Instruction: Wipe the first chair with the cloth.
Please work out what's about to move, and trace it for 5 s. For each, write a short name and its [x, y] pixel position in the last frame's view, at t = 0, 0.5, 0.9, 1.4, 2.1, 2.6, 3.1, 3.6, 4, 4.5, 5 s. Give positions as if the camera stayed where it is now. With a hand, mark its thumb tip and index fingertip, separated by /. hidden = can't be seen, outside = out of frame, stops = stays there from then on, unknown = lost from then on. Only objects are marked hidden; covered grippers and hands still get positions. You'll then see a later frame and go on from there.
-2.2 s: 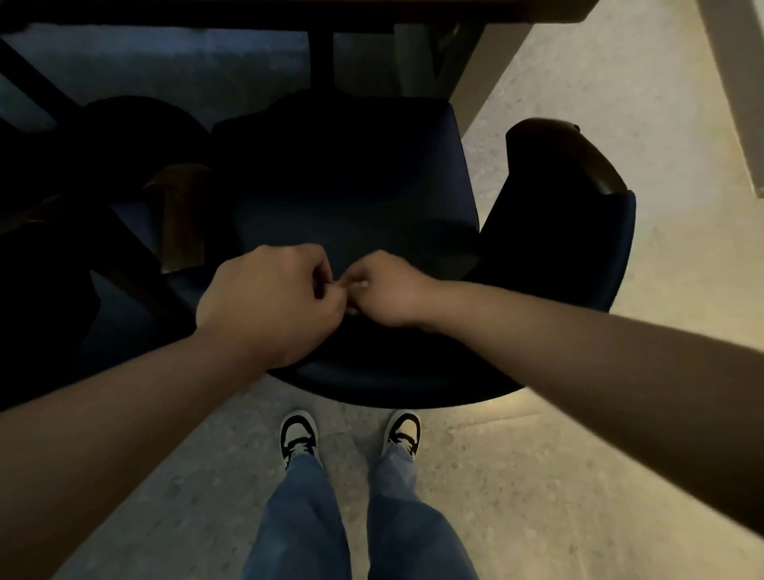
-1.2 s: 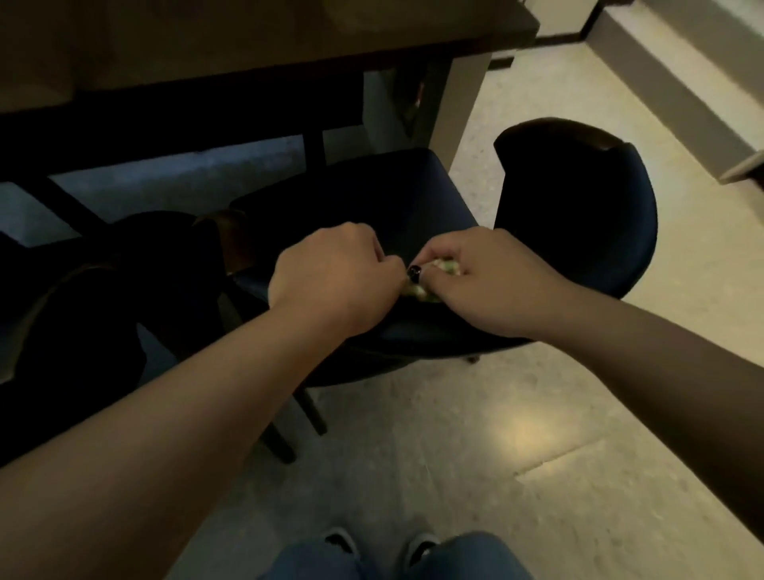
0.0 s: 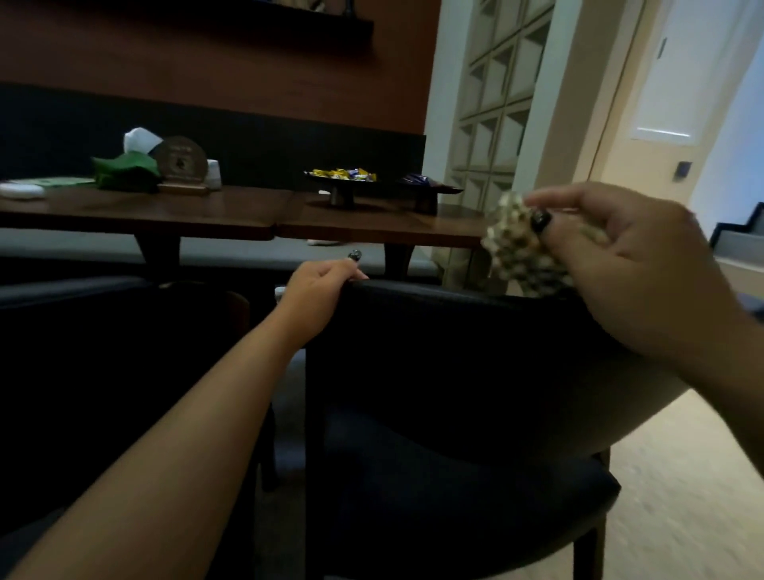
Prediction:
green and cream checkered cloth: [529, 248] [394, 292] [352, 348] [344, 330] [344, 348] [367, 406] [398, 389] [413, 401] [484, 302] [544, 321] [601, 313]
left hand: [350, 264]/[370, 287] [327, 287]/[342, 296] [295, 272]/[340, 293] [294, 273]/[340, 293] [325, 295]/[339, 290] [365, 244]/[386, 293] [364, 263]/[362, 300] [362, 262]/[365, 294] [364, 268]/[367, 295] [367, 266]/[371, 295] [442, 259]/[422, 296]
right hand: [540, 217]/[514, 196] [362, 326]/[354, 302] [335, 390]/[332, 369] [317, 369]/[324, 355] [323, 387]/[324, 376] [363, 445]/[356, 429] [394, 416]/[385, 405] [412, 434]/[401, 425] [466, 345]/[444, 324] [514, 362]/[507, 333] [551, 356]/[560, 325]

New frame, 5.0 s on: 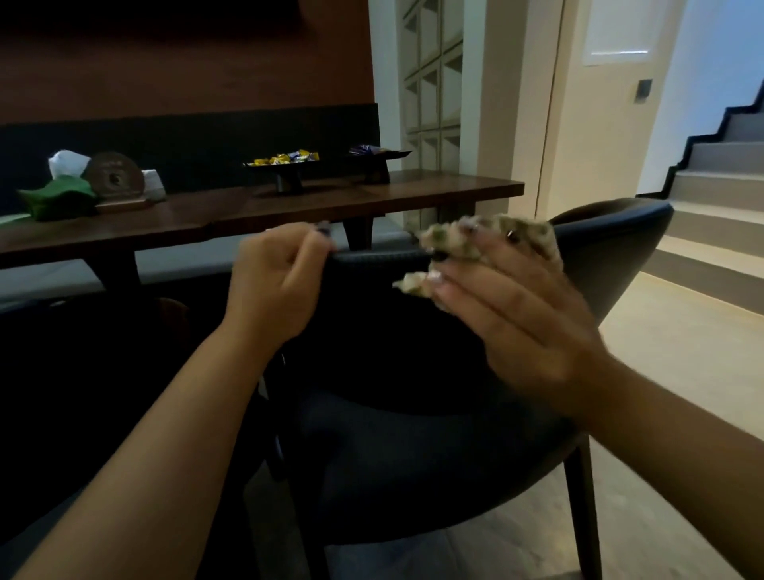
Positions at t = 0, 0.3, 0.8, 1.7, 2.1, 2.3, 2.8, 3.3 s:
green and cream checkered cloth: [483, 245] [434, 388] [485, 312] [602, 274] [630, 186] [614, 253] [614, 268] [625, 264]
left hand: [327, 223]/[330, 265] [374, 216]/[373, 277] [413, 213]/[394, 274] [670, 218]/[667, 200] [675, 214]/[679, 202] [661, 216]/[658, 209] [632, 195]/[648, 196] [634, 196]/[639, 207]
right hand: [451, 298]/[442, 265] [439, 417]/[419, 402] [458, 346]/[460, 316] [600, 276]/[591, 268] [641, 198]/[644, 178] [610, 260]/[599, 246] [616, 285]/[603, 271] [627, 285]/[620, 263]

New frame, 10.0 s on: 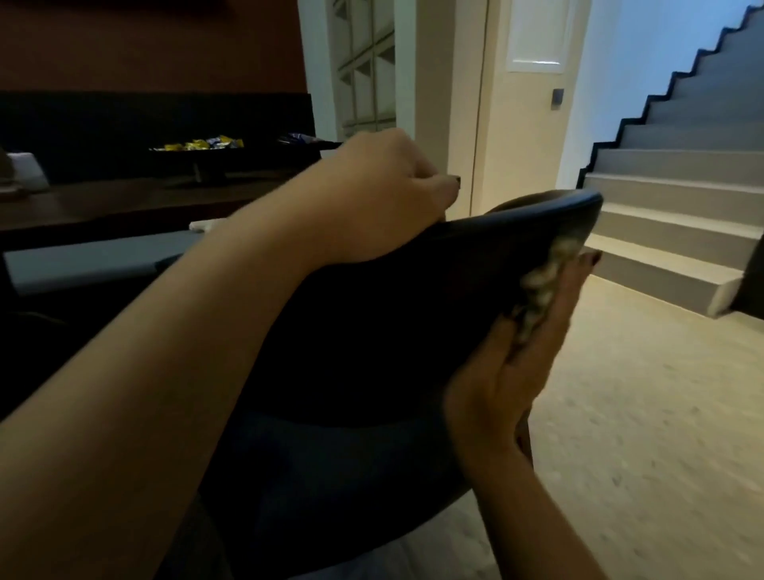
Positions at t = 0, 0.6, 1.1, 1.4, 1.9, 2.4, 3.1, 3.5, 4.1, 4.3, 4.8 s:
green and cream checkered cloth: [543, 287] [444, 357] [388, 367] [345, 302] [286, 335] [334, 464] [309, 507] [283, 560] outside outside [270, 528]
left hand: [461, 178]/[444, 228] [321, 317]/[240, 248] [269, 403]/[237, 325] [255, 420]/[220, 339] [255, 475]/[226, 397] [241, 552]/[216, 493] [237, 540]/[249, 521] [247, 556]/[246, 534] [242, 553]/[242, 533] [242, 557]/[243, 535] [252, 572]/[253, 545]
right hand: [518, 308]/[573, 268] [409, 386]/[391, 370] [374, 402]/[337, 389] [311, 345]/[277, 317] [267, 379]/[247, 345] [326, 486]/[304, 469] [295, 543]/[275, 512] outside [287, 578]/[245, 572] [296, 554]/[270, 563] [240, 552]/[234, 524]

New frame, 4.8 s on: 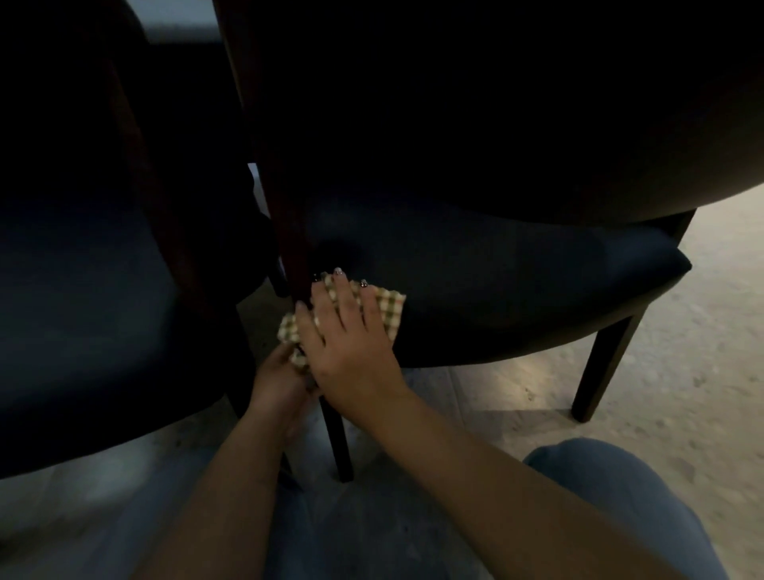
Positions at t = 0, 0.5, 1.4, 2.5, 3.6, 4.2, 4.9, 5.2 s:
green and cream checkered cloth: [346, 317] [406, 323] [404, 315] [569, 298] [543, 343] [607, 225] [570, 240] [584, 252]
left hand: [323, 350]/[325, 329] [313, 331]/[318, 315] [334, 313]/[373, 313] [423, 324]/[439, 333] [426, 327]/[453, 338] [429, 323]/[437, 332] [364, 320]/[373, 322] [362, 318]/[366, 329]
right hand: [315, 329]/[310, 303] [398, 352]/[370, 324] [395, 336]/[380, 305] [565, 323]/[559, 283] [557, 336]/[546, 327] [619, 237]/[613, 213] [561, 256]/[574, 214] [590, 255]/[594, 241]

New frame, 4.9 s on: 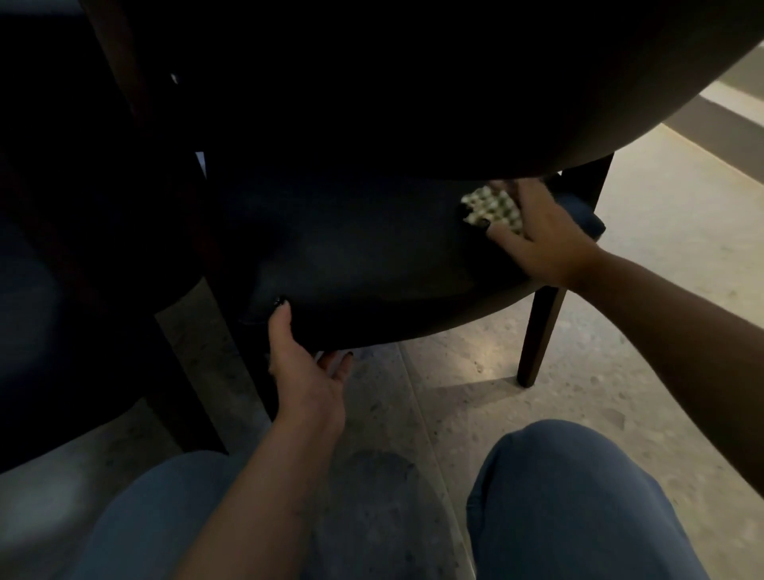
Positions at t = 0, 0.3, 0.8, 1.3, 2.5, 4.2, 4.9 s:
green and cream checkered cloth: [493, 208] [507, 219] [540, 187] [527, 204] [308, 265] hidden hidden
left hand: [291, 302]/[306, 307] [289, 301]/[300, 315] [290, 303]/[304, 312] [286, 302]/[301, 317] [253, 308]/[308, 288] unknown
right hand: [486, 224]/[495, 182] [512, 221]/[515, 208] [543, 185]/[550, 187] [527, 208]/[539, 204] [299, 307]/[285, 282] unknown

